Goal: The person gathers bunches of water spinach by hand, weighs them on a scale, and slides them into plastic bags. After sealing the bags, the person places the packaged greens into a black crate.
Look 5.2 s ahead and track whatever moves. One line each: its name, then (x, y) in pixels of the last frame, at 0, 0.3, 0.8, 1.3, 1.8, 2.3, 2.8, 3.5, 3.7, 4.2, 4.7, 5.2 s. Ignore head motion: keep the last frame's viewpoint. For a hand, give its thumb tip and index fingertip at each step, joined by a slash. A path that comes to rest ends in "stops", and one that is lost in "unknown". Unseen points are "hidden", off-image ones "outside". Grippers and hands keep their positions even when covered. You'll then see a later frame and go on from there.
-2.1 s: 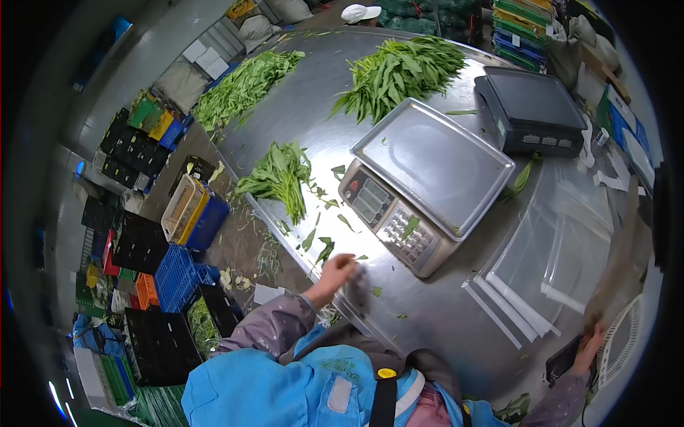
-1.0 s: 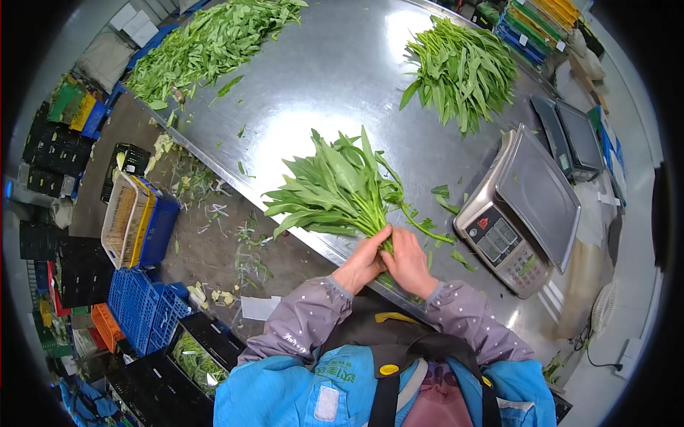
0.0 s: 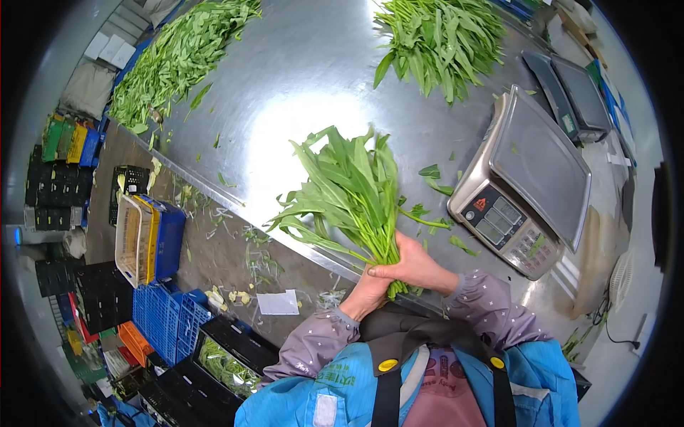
small bunch of water spinach: (353, 203) (461, 172) (571, 169) (567, 161) stops
large pile of water spinach: (440, 37) (440, 37) (440, 37) (440, 37) (437, 35) (441, 54) (435, 51) (408, 64) (417, 77) (382, 80) (377, 86) (377, 86)
loose spinach stem and leaf scraps: (419, 216) (401, 200) (369, 172) (234, 100) stops
left hand: (400, 263)/(402, 253) (452, 276)/(454, 242) (415, 243)/(436, 225) (290, 84)/(293, 63) (298, 90)/(301, 75) (298, 91)/(302, 78) (298, 89)/(303, 73) (318, 80)/(322, 70) (373, 71)/(373, 71) (363, 115)/(363, 109) (337, 155)/(333, 147) (294, 138)/(299, 140)
right hand: (374, 266)/(376, 234) (448, 236)/(450, 210) (568, 196)/(567, 194) (526, 94)/(532, 91) outside outside (394, 2)/(416, 11) (383, 115)/(400, 95) (442, 121)/(454, 134) (393, 100)/(419, 92) (421, 170)/(427, 165) (321, 181)/(341, 177)

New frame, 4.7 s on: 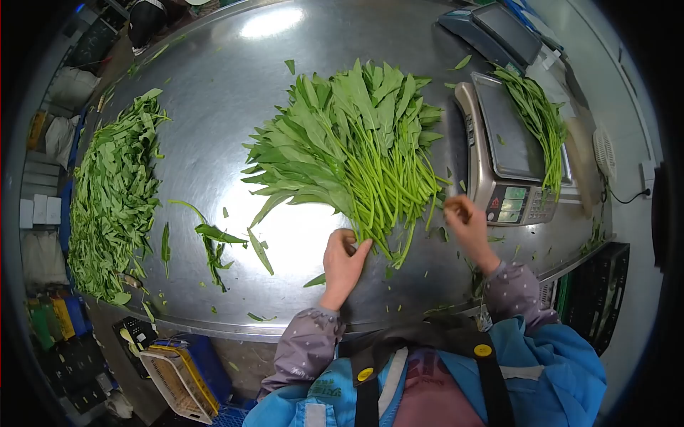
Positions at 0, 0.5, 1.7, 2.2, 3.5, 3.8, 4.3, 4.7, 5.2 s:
thick bunch of water spinach: hidden hidden (272, 185) (282, 194) (312, 164) (292, 177) (289, 172) (286, 172) (287, 180)
left hand: (362, 240)/(350, 233) (322, 257)/(324, 252) (328, 225)/(332, 217) (326, 245)/(340, 249) (364, 187)/(362, 184) (317, 214)/(327, 206) (329, 218)/(332, 211) (329, 219)/(332, 212) (329, 225)/(336, 216)
right hand: (446, 213)/(446, 204) (369, 276)/(382, 260) (371, 216)/(367, 204) (349, 219)/(342, 197) (394, 198)/(387, 183) (391, 190)/(386, 176) (354, 216)/(342, 202) (357, 207)/(358, 200) (350, 201)/(352, 194)

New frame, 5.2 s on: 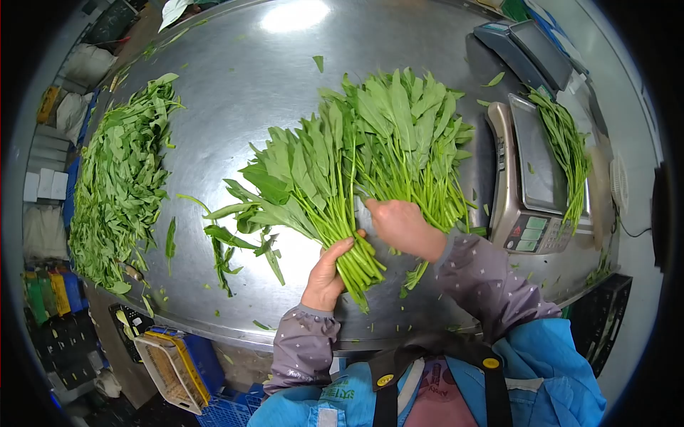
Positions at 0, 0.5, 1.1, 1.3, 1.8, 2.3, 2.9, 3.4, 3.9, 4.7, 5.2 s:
thick bunch of water spinach: (312, 192) (266, 212) (384, 296) (390, 304) (533, 185) (598, 175) (590, 185) (590, 185) (590, 185) (596, 175) (590, 220)
tan flexible plastic sheet: (602, 192) (602, 192) (602, 192) (602, 192) (602, 192) (602, 192) (597, 201) (586, 223) stops
left hand: (351, 242)/(358, 232) (347, 276)/(339, 259) (307, 279)/(297, 271) (296, 278)/(295, 268) (491, 213)/(481, 170) (576, 188)/(561, 179) (557, 189)/(528, 169) (558, 188)/(528, 167) (556, 181)/(526, 162) (592, 180)/(586, 177) (586, 238)/(579, 228)
right hand: (375, 218)/(377, 210) (371, 258)/(356, 235) (407, 303)/(402, 288) (423, 313)/(417, 299) (485, 298)/(479, 281) (594, 259)/(592, 247) (599, 231)/(603, 221) (601, 239)/(602, 229) (604, 222)/(602, 212) (597, 183)/(588, 178) (586, 238)/(584, 232)

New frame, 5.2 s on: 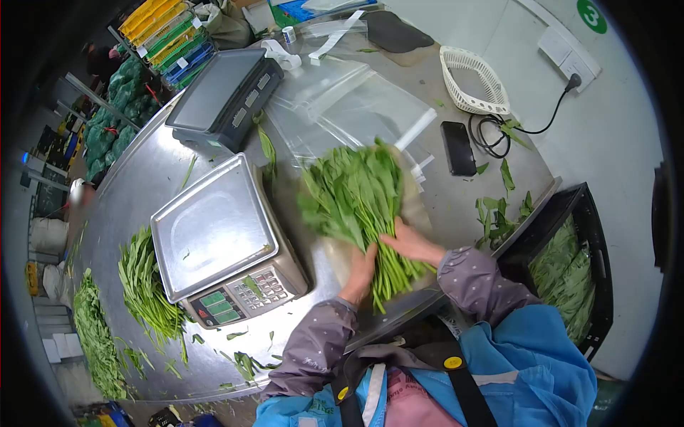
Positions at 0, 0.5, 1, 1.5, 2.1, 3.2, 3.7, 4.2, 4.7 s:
thick bunch of water spinach: (361, 213) (367, 213) (376, 227) (421, 334) (413, 287) (448, 262) (443, 266) (441, 269) (446, 266)
tan flexible plastic sheet: (406, 213) (406, 213) (379, 276) (417, 337) (407, 301) (435, 277) (430, 275) (428, 278) (437, 269)
clear plastic bag: hidden hidden hidden (342, 189) (342, 189) (375, 189) (383, 191) (391, 195) (412, 224)
left hand: (370, 241)/(363, 231) (344, 263)/(326, 250) (316, 253)/(319, 244) (406, 307)/(411, 301) (406, 296)/(407, 287) (384, 195)/(383, 193) (402, 194)/(392, 199) (394, 204)/(386, 207) (432, 276)/(436, 265)
right hand: (382, 235)/(394, 221) (431, 211)/(427, 206) (422, 293)/(427, 290) (416, 297)/(415, 279) (431, 329)/(435, 275) (462, 315)/(478, 270) (459, 312)/(472, 268) (459, 313)/(470, 267) (450, 293)/(465, 255)

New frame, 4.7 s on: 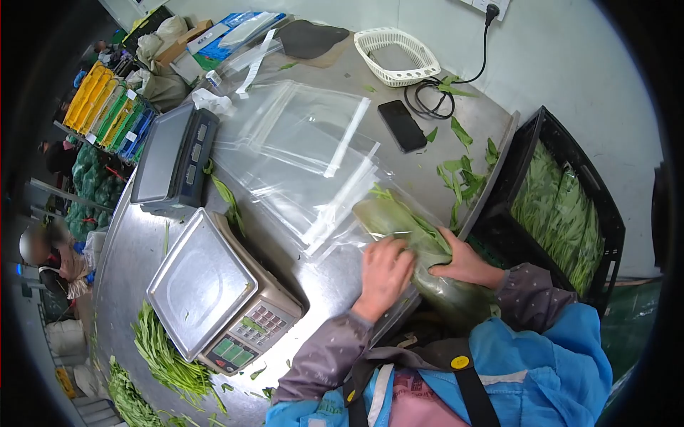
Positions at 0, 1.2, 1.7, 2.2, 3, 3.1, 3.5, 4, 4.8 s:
thick bunch of water spinach: (422, 246) (347, 257) (327, 252) (296, 280) (347, 270) (336, 262) (322, 250) (319, 246) (347, 223)
tan flexible plastic sheet: (417, 251) (340, 251) (330, 226) (332, 269) (308, 130) (327, 75) (288, 66) stops
clear plastic bag: (369, 219) (335, 237) (316, 242) (305, 274) (339, 229) (332, 227) (318, 240) (318, 235) (344, 214)
left hand: (407, 261)/(405, 250) (339, 324)/(343, 324) (282, 309)/(299, 312) (212, 274)/(212, 255) (313, 280)/(327, 274) (309, 279)/(325, 273) (332, 284)/(319, 274) (323, 273)/(313, 251) (338, 281)/(333, 261)
right hand: (434, 271)/(438, 228) (399, 284)/(399, 282) (395, 251)/(396, 253) (376, 123)/(394, 156) (330, 40)/(243, 47) unknown

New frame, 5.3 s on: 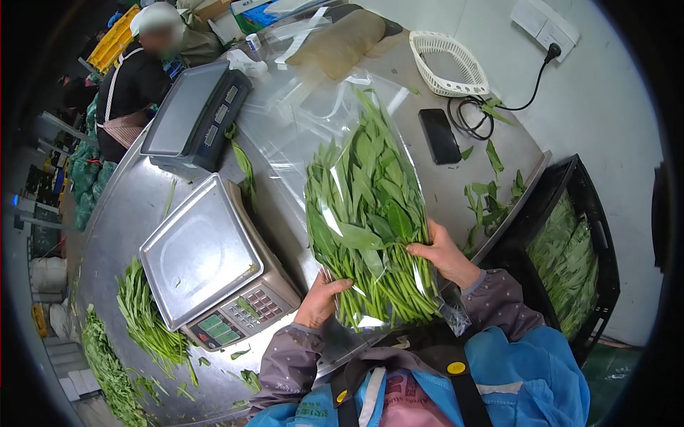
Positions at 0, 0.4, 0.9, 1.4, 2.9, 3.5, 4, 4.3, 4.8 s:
thick bunch of water spinach: (371, 219) (368, 213) (375, 216) (394, 185) (353, 220) (357, 222) (337, 225) (327, 226) (322, 216)
clear plastic bag: (369, 203) (364, 197) (371, 199) (411, 185) (375, 228) (378, 231) (356, 235) (343, 235) (336, 229)
left hand: (350, 282)/(346, 258) (355, 285)/(352, 259) (355, 288)/(354, 264) (311, 183)/(302, 150) (439, 300)/(432, 282) (441, 297)/(437, 294) (446, 317)/(445, 314) (445, 330)/(449, 321) (438, 331)/(440, 322)
right hand: (406, 248)/(404, 220) (409, 249)/(406, 221) (415, 253)/(412, 226) (394, 264)/(389, 243) (472, 259)/(479, 249) (490, 231)/(488, 238) (394, 250)/(388, 243) (332, 229)/(325, 220) (326, 233)/(328, 223)

